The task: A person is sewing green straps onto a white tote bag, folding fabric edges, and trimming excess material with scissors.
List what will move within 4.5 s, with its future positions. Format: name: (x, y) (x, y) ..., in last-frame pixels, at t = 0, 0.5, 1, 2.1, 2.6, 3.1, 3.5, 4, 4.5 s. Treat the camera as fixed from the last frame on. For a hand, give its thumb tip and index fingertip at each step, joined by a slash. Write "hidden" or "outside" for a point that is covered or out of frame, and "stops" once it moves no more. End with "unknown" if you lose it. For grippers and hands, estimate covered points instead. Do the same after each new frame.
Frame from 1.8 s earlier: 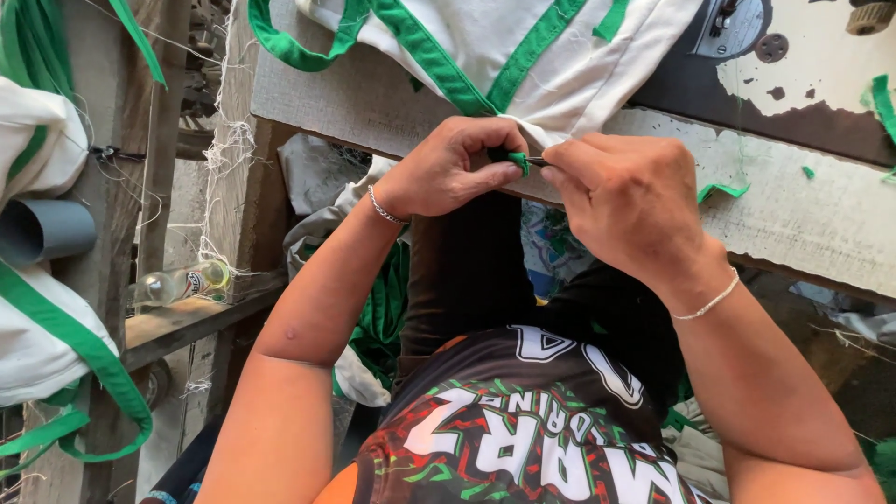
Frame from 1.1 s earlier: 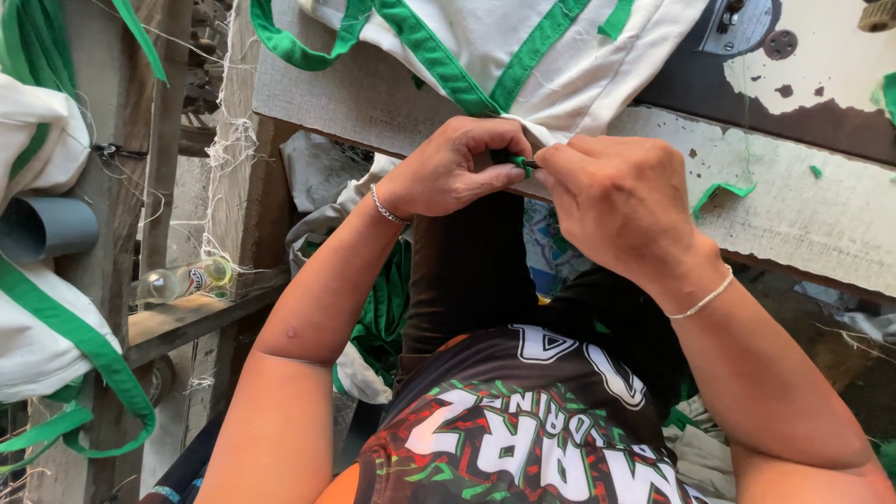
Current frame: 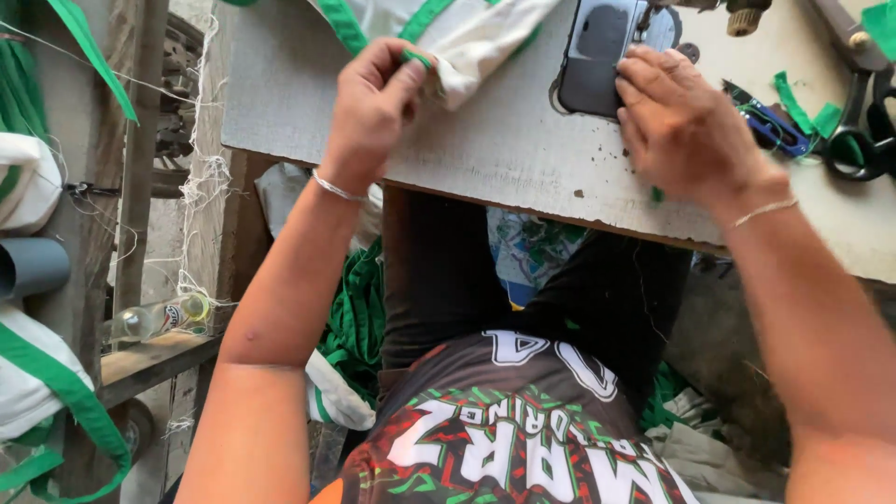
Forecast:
white tote bag with green straps: (427, 21) (399, 26) (404, 21) outside outside outside outside outside (457, 16)
left hand: (426, 63)/(430, 67) (403, 96)/(409, 101) (417, 116)/(422, 114) (471, 138)/(468, 137) (471, 145)/(464, 134) (473, 135)/(439, 125) (487, 138)/(499, 104) (486, 34)/(503, 9) (552, 107)/(562, 108)
right hand: (617, 103)/(614, 74) (636, 84)/(635, 62) (680, 56)/(655, 38) (484, 143)/(484, 125) (486, 132)/(481, 135) (484, 147)/(483, 131) (502, 137)/(500, 135) (541, 86)/(535, 101) (583, 121)/(571, 125)

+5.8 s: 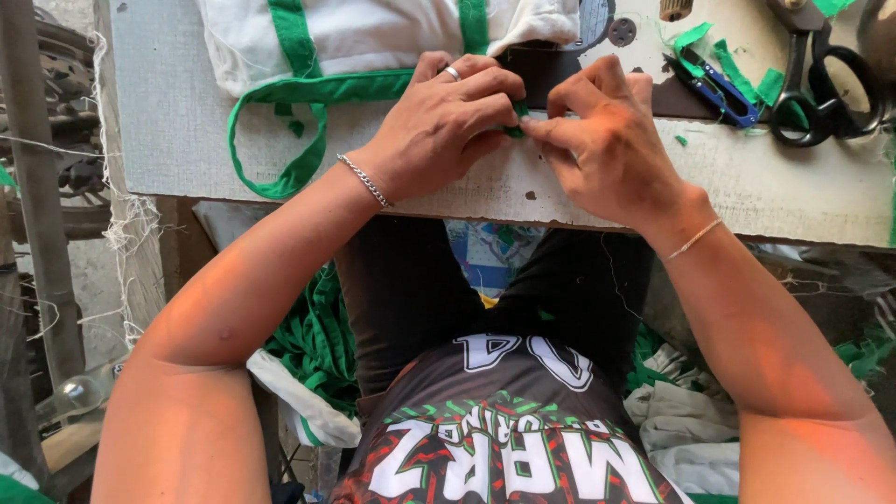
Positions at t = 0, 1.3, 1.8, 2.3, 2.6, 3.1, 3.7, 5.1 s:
white tote bag with green straps: (385, 28) (372, 9) (326, 5) (266, 106) (261, 101) (308, 49) (311, 46) (321, 53)
left hand: (505, 134)/(503, 126) (505, 80)/(502, 87) (480, 54)/(517, 42) (516, 46)/(516, 63) (564, 88)/(548, 79) (556, 69)/(535, 72) (537, 94)/(558, 73) (557, 69)/(552, 73)
right hand: (538, 131)/(524, 133) (509, 98)/(518, 99) (508, 114)/(503, 109) (557, 72)/(548, 80) (561, 85)/(557, 100) (567, 63)/(582, 64) (588, 84)/(578, 70) (690, 130)/(681, 115)

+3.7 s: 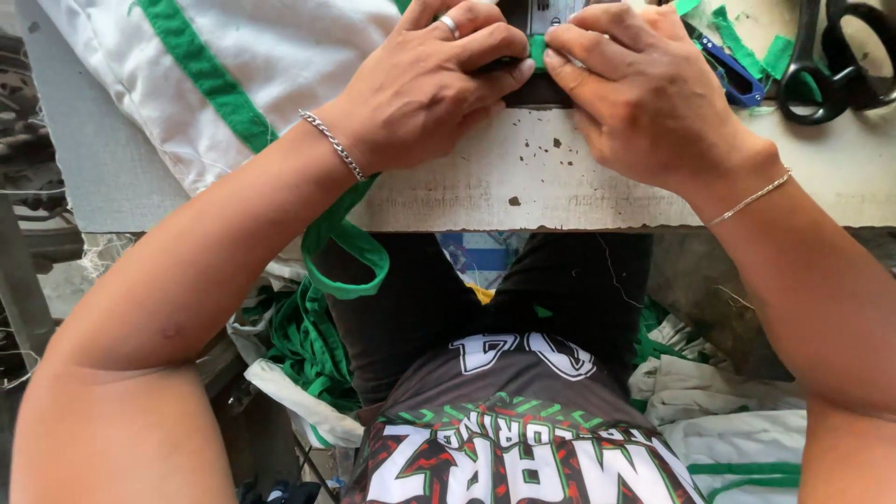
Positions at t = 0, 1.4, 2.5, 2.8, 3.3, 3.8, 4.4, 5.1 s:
white tote bag with green straps: (238, 63) (253, 68) (245, 37) (240, 46) (242, 64) (251, 65) (263, 64) (257, 53)
blue thread snips: (728, 70) hidden hidden (583, 90) (583, 80) (582, 80) (590, 75) (594, 69)
left hand: (508, 92)/(529, 65) (530, 57)/(524, 63) (539, 45)/(528, 65) (533, 44)/(528, 59) (531, 55)/(531, 57) stops
right hand: (564, 76)/(552, 60) (684, 109)/(674, 93) (753, 48)/(775, 43) (568, 99)/(580, 84) (567, 88)/(578, 79) (564, 84)/(578, 83) (575, 87)/(589, 88) (584, 79)/(595, 82)

